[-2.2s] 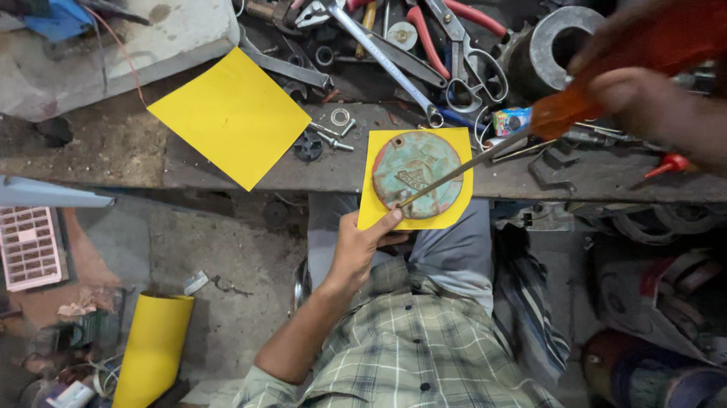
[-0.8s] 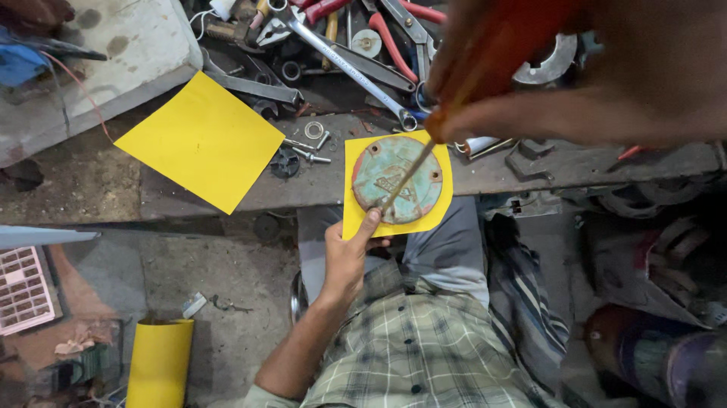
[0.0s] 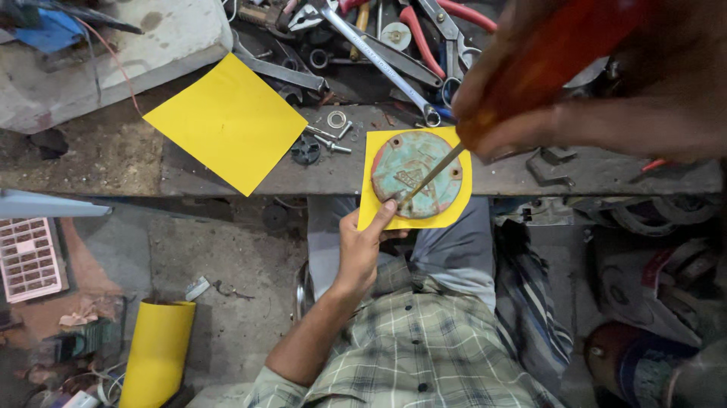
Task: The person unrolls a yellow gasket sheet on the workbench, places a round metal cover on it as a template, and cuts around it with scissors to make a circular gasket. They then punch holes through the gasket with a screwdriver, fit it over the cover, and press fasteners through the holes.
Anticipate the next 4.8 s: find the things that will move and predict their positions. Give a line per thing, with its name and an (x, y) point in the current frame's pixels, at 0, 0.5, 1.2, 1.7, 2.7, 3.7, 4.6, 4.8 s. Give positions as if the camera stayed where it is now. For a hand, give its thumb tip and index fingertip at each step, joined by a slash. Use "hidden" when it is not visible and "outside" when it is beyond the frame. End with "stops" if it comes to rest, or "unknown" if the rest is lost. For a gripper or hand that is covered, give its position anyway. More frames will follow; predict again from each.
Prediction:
round green metal cover: (417, 175) (417, 175) (417, 173) (419, 171) (413, 190) (415, 164) stops
yellow gasket sheet with rounded corner: (415, 180) (414, 181) (416, 179) (417, 177) (402, 192) (413, 174) stops
orange-handled screwdriver: (479, 129) (466, 137) (470, 110) (471, 84) (471, 43) stops
right hand: (505, 137)/(494, 44) (483, 141)/(447, 59) (475, 117)/(507, 24) unknown

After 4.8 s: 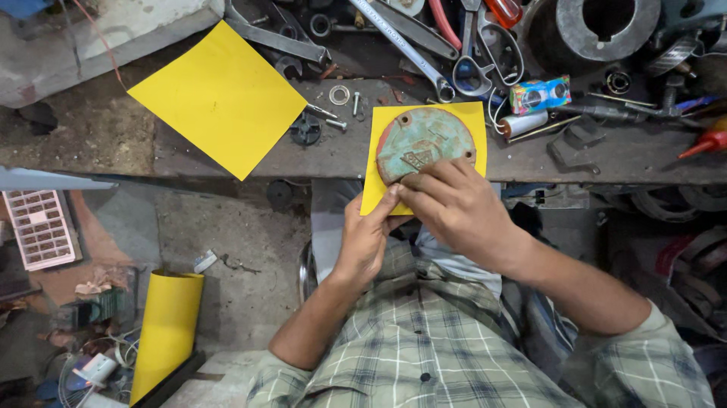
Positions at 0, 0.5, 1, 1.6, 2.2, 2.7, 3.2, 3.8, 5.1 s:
round green metal cover: (425, 145) (423, 146) (426, 154) (418, 182) (395, 183) (401, 164) (402, 163) stops
yellow gasket sheet with rounded corner: (423, 155) (421, 155) (423, 158) (417, 184) (398, 186) (405, 166) stops
orange-handled screwdriver: (502, 9) (502, 9) (502, 9) (502, 9) (502, 9) hidden hidden (515, 132) (488, 110)
small silver bolt: hidden hidden (411, 193) (405, 222) (432, 206) (439, 179) stops
left hand: (390, 189)/(402, 183) (388, 189)/(402, 191) (399, 194)/(405, 187) (375, 212)/(395, 216) (367, 208)/(378, 210) (375, 197)/(387, 197) (375, 197)/(381, 189) (377, 196)/(377, 190) (381, 190)/(380, 187)
right hand: (416, 209)/(404, 187) (410, 206)/(402, 188) (445, 212)/(443, 195) (448, 212)/(434, 204) (450, 158)/(454, 131) unknown

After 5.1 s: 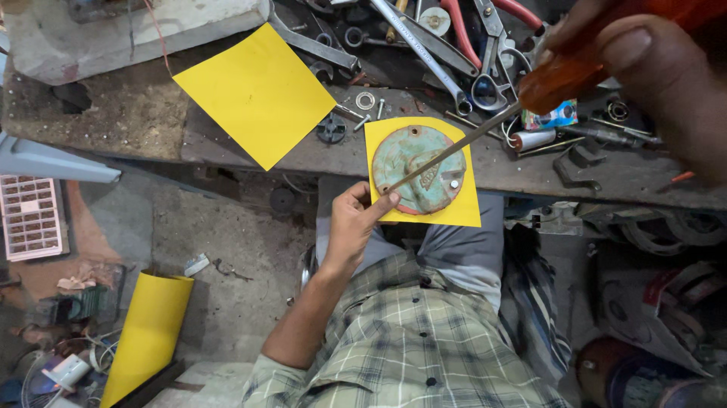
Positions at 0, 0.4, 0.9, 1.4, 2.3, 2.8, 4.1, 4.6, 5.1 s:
orange-handled screwdriver: (540, 93) (453, 122) (442, 74) (453, 79) (464, 88) outside (530, 27) stops
left hand: (394, 196)/(392, 194) (397, 193)/(394, 193) (395, 189)/(392, 191) (395, 193)/(391, 191) (394, 191)/(389, 187) (399, 202)/(392, 192) (397, 216)/(389, 198) (392, 213)/(387, 201) (392, 218)/(385, 207)
right hand: (635, 54)/(559, 45) (490, 149)/(453, 78) (442, 109)/(415, 5) (466, 127)/(428, 19) (468, 72)/(471, 2) (553, 28)/(544, 20) (406, 218)/(390, 196) (408, 216)/(389, 196) (401, 217)/(396, 200)

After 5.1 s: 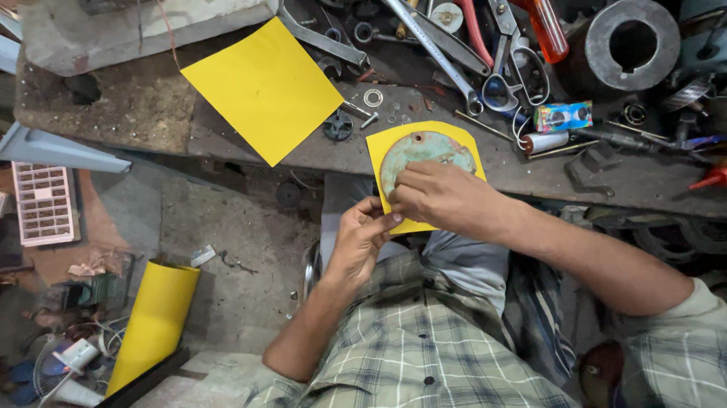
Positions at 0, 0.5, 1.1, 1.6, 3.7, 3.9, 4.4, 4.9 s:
round green metal cover: (426, 160) (425, 159) (423, 168) (421, 204) (419, 165) (417, 163) (418, 158) (419, 156)
yellow gasket sheet with rounded corner: (423, 168) (423, 168) (422, 172) (417, 206) (419, 162) (417, 160) (417, 156) (419, 154)
orange-handled screwdriver: (545, 25) (545, 25) (545, 25) (545, 25) hidden (688, 221) (616, 218) (598, 212)
small silver bolt: hidden hidden hidden (461, 196) (393, 137) (390, 135) (391, 131) (392, 128)
small silver bolt: hidden hidden hidden (413, 239) (464, 155) stops
left hand: (398, 218)/(391, 206) (377, 213)/(388, 201) (384, 187)/(394, 196) (401, 233)/(407, 245) (404, 220)/(408, 211) (406, 215)/(408, 208) (406, 210)/(409, 203) (407, 203)/(411, 196)
right hand: (407, 218)/(403, 200) (399, 227)/(394, 199) (419, 246)/(411, 202) (494, 212)/(477, 212) (717, 43)/(724, 43) (707, 202)/(675, 176) (711, 233)/(668, 193) (659, 227)/(655, 170)

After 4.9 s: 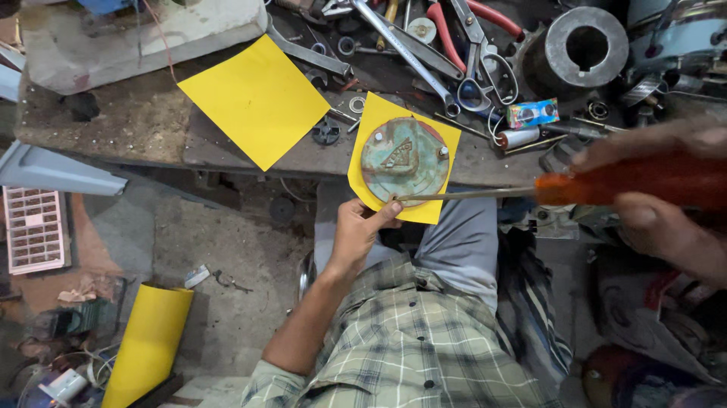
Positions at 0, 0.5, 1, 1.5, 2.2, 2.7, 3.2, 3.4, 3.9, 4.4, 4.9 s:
yellow gasket sheet with rounded corner: (404, 159) (395, 156) (395, 157) (400, 156) (400, 157) (406, 158) (406, 163) (409, 167) (407, 177) (408, 159) (405, 157)
orange-handled screwdriver: (559, 189) (453, 163) (472, 149) (488, 160) (478, 185) outside (457, 41) stops
left hand: (396, 205)/(399, 200) (398, 203)/(399, 203) (397, 201)/(399, 200) (395, 203)/(398, 202) (387, 188)/(395, 192) stops
right hand: (613, 200)/(603, 148) (444, 207)/(414, 126) (496, 185)/(474, 112) (500, 213)/(493, 114) (496, 220)/(458, 153) (540, 24)/(535, 28) (356, 116)/(353, 105) (361, 128)/(358, 112) (354, 140)/(350, 128) (415, 200)/(397, 184) (413, 220)/(396, 199)

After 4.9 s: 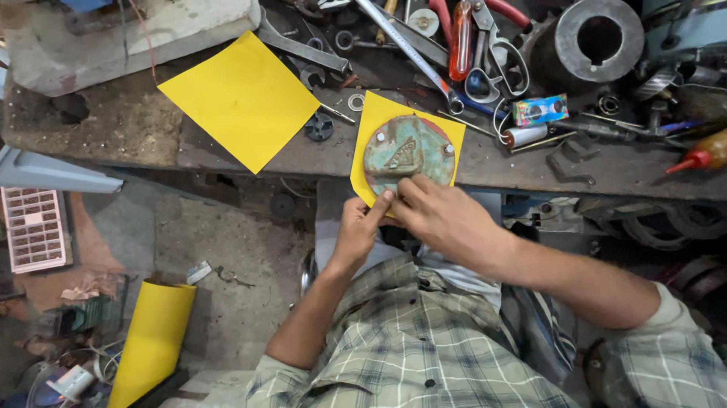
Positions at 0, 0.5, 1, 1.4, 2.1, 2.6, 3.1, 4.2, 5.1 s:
yellow gasket sheet with rounded corner: (407, 154) (405, 154) (398, 161) (395, 145) (412, 145) (399, 168) (407, 156) (403, 160) (399, 162)
small silver bolt: (381, 137) (380, 139) (375, 136) hidden hidden (390, 190) (388, 184) (381, 176) (376, 176)
left hand: (387, 192)/(404, 199) (382, 198)/(397, 205) (398, 195)/(404, 198) (386, 198)/(382, 185) (365, 181)/(385, 156) (364, 137)/(399, 122) (378, 216)/(385, 181) (376, 126)/(385, 111) (406, 109)/(389, 120)
right hand: (415, 221)/(398, 199) (397, 220)/(396, 201) (427, 203)/(429, 181) (444, 168)/(460, 94) (453, 171)/(456, 142) (452, 179)/(442, 158) (455, 183)/(441, 160) (416, 160)/(414, 133) (420, 157)/(413, 134)

